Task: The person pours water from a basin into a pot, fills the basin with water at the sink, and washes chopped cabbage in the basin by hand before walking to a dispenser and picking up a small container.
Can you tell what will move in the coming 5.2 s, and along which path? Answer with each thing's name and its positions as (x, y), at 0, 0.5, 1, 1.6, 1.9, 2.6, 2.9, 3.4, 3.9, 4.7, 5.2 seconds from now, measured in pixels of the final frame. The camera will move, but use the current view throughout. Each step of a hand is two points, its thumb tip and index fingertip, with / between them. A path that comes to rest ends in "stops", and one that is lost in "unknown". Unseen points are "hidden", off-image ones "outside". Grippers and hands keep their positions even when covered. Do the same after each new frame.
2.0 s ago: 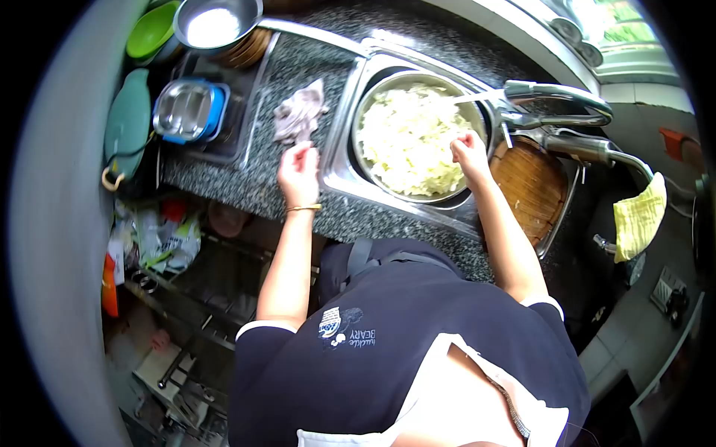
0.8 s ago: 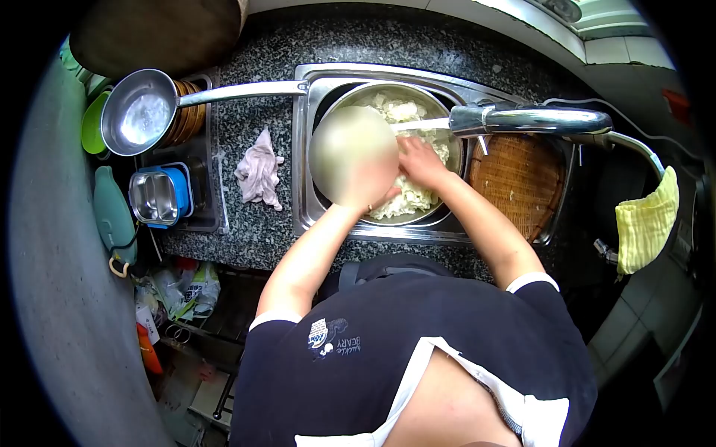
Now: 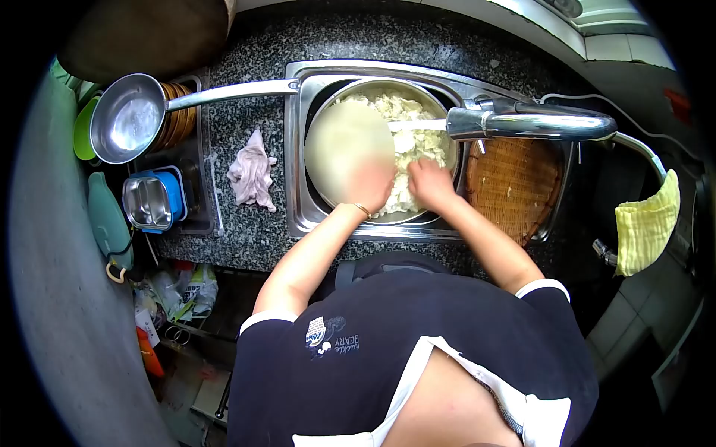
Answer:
chopped cabbage: (399, 151) (385, 149) (382, 155) (382, 156) (381, 153) (387, 135) (384, 152) (377, 142) (402, 160) (394, 174) (380, 142)
left hand: (389, 186)/(392, 170) (387, 173)/(387, 149) (364, 146)/(359, 128) (365, 151)/(362, 130) (362, 145)/(359, 130) (369, 150)/(379, 116) (361, 158)/(357, 104) (381, 161)/(362, 116) (400, 201)/(379, 141) (359, 178)/(348, 145) (375, 148)/(367, 115)
right hand: (412, 179)/(414, 168) (488, 135)/(471, 151) (398, 161)/(402, 133) (391, 139)/(387, 122) (387, 157)/(381, 126) (410, 146)/(393, 116) (411, 147)/(400, 99) (372, 156)/(371, 119) (395, 189)/(411, 165) (449, 178)/(453, 175) (387, 163)/(387, 137)

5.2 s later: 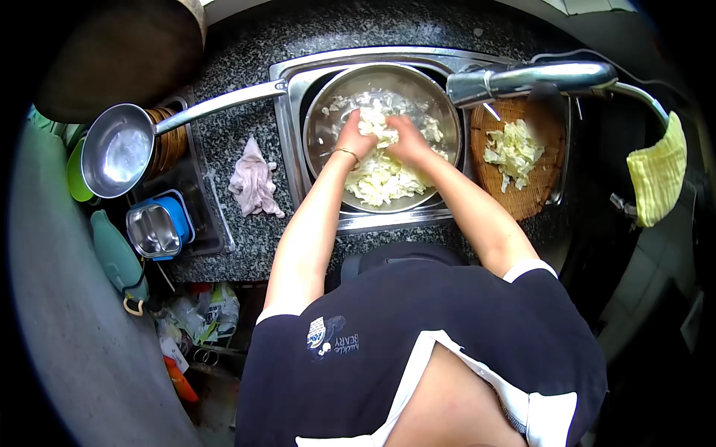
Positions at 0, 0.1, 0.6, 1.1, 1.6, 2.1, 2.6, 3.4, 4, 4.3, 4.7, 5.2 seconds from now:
chopped cabbage: (378, 129) (380, 121) (383, 137) (383, 139) (377, 143) (376, 135) (376, 133) (377, 137) (376, 143) (375, 143) (372, 141) (378, 141)
left hand: (374, 135)/(359, 104) (374, 130)/(363, 105) (371, 158)/(369, 148) (362, 142)/(356, 140) (337, 123)/(339, 121) (359, 129)/(356, 125) (354, 133)/(354, 128) (376, 144)/(373, 140) (355, 140)/(360, 143) (351, 145)/(355, 152) (354, 144)/(359, 146) (334, 138)/(331, 131)
right hand: (389, 149)/(384, 123) (390, 137)/(388, 113) (412, 154)/(405, 139) (419, 115)/(422, 118) (395, 130)/(388, 106) (364, 132)/(363, 119) (391, 126)/(389, 119) (381, 142)/(389, 138) (402, 128)/(407, 132) (407, 131)/(408, 122) (380, 144)/(382, 144) (409, 114)/(414, 110)

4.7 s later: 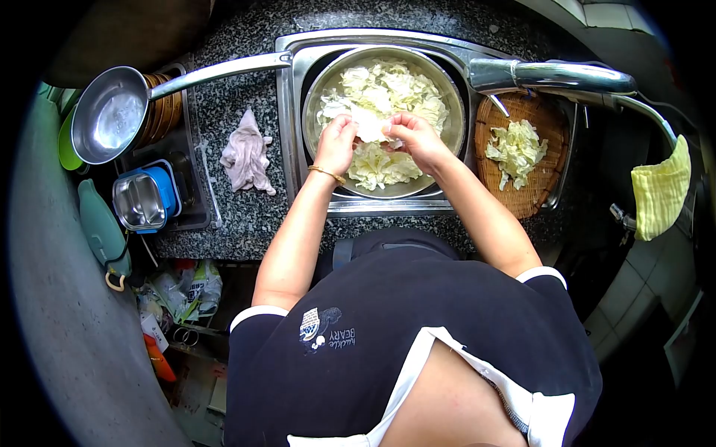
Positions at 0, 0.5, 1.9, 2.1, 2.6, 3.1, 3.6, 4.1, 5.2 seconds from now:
chopped cabbage: (375, 123) (380, 124) (386, 119) (383, 110) (382, 102) (428, 139) (522, 152) (381, 148) (382, 112)
left hand: (356, 124)/(361, 126) (335, 117)/(333, 110) (356, 134)/(334, 78) (370, 117)/(348, 66) (385, 113)/(376, 88) (405, 135)/(408, 110) (343, 127)/(337, 114) (360, 134)/(343, 133) (370, 154)/(361, 134)
right hand: (384, 127)/(385, 127) (416, 100)/(421, 97) (413, 119)/(428, 65) (395, 114)/(405, 63) (363, 134)/(372, 93) (420, 160)/(443, 128) (527, 165)/(545, 143) (411, 171)/(400, 137) (398, 154)/(394, 139)

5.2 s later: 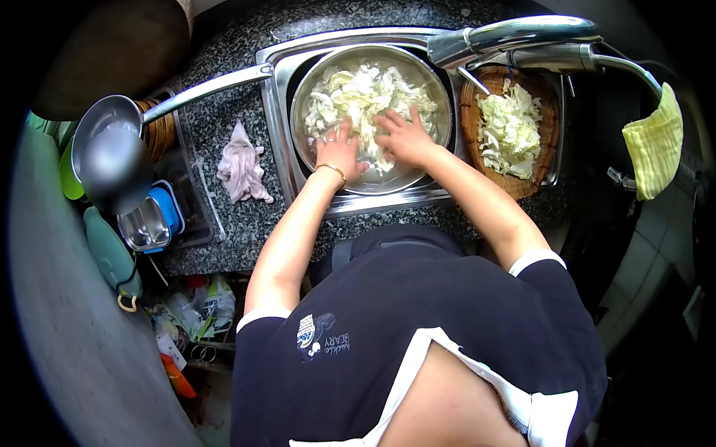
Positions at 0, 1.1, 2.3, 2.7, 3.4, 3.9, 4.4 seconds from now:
chopped cabbage: (367, 110) (374, 136) (373, 147) (525, 144) (528, 146) (365, 130) (375, 138)
left hand: (361, 152)/(350, 134) (353, 84)/(353, 55) (364, 170)/(355, 129) (362, 176)/(341, 138) (380, 138)/(371, 130) (336, 154)/(338, 126) (357, 150)/(339, 141)
right hand: (388, 149)/(383, 135) (375, 84)/(367, 59) (398, 154)/(387, 136) (512, 143)/(532, 130) (502, 158)/(506, 150) (400, 154)/(391, 137) (403, 155)/(387, 119)

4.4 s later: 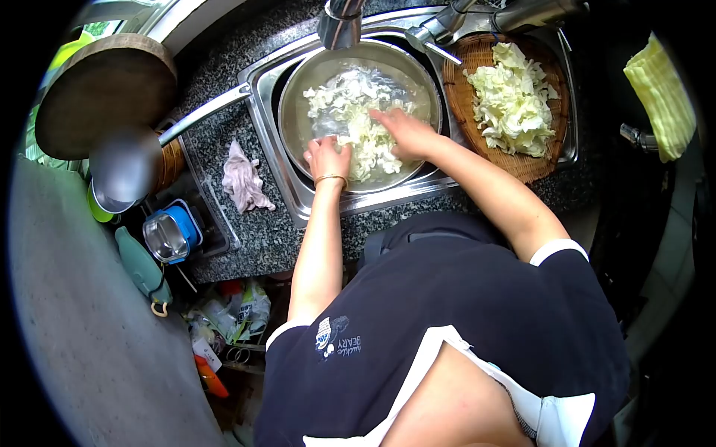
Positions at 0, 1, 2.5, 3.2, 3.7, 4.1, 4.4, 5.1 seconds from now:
chopped cabbage: (365, 134) (381, 142) (512, 93) (504, 96) (357, 124) (354, 128) (357, 143) (380, 154)
left hand: (350, 149)/(332, 143) (362, 148)/(360, 136) (500, 106)/(482, 72) (334, 108)/(331, 101) (353, 85)/(363, 69) (352, 116)/(350, 95) (353, 163)/(344, 121) (379, 160)/(364, 138)
right hand: (396, 148)/(372, 113) (374, 133)/(375, 121) (517, 100)/(518, 81) (503, 68)/(500, 68) (383, 116)/(377, 72) (373, 136)/(358, 93) (379, 162)/(355, 123) (372, 156)/(369, 141)

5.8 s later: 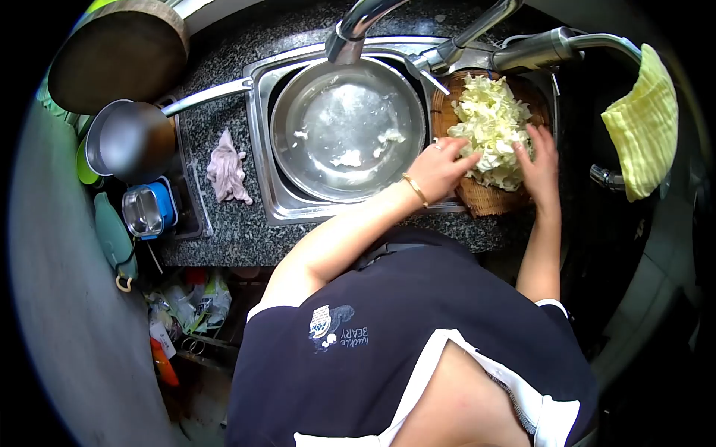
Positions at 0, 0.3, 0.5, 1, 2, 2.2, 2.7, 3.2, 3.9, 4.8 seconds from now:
left hand: (463, 169)/(480, 153) (352, 142)/(354, 129) (310, 143)/(312, 134) (372, 184)/(374, 169) (340, 159)/(366, 143) (320, 150)/(344, 139) (281, 146)/(277, 133) (298, 136)/(299, 137) (373, 156)/(375, 142) (390, 164)/(398, 153)
right hand: (517, 143)/(530, 127) (462, 123)/(462, 120) (390, 130)/(373, 108) (383, 174)/(377, 167) (372, 149)/(360, 149) (383, 146)/(378, 139) (527, 134)/(532, 121) (552, 121)/(552, 114) (451, 148)/(450, 141) (440, 159)/(440, 153)

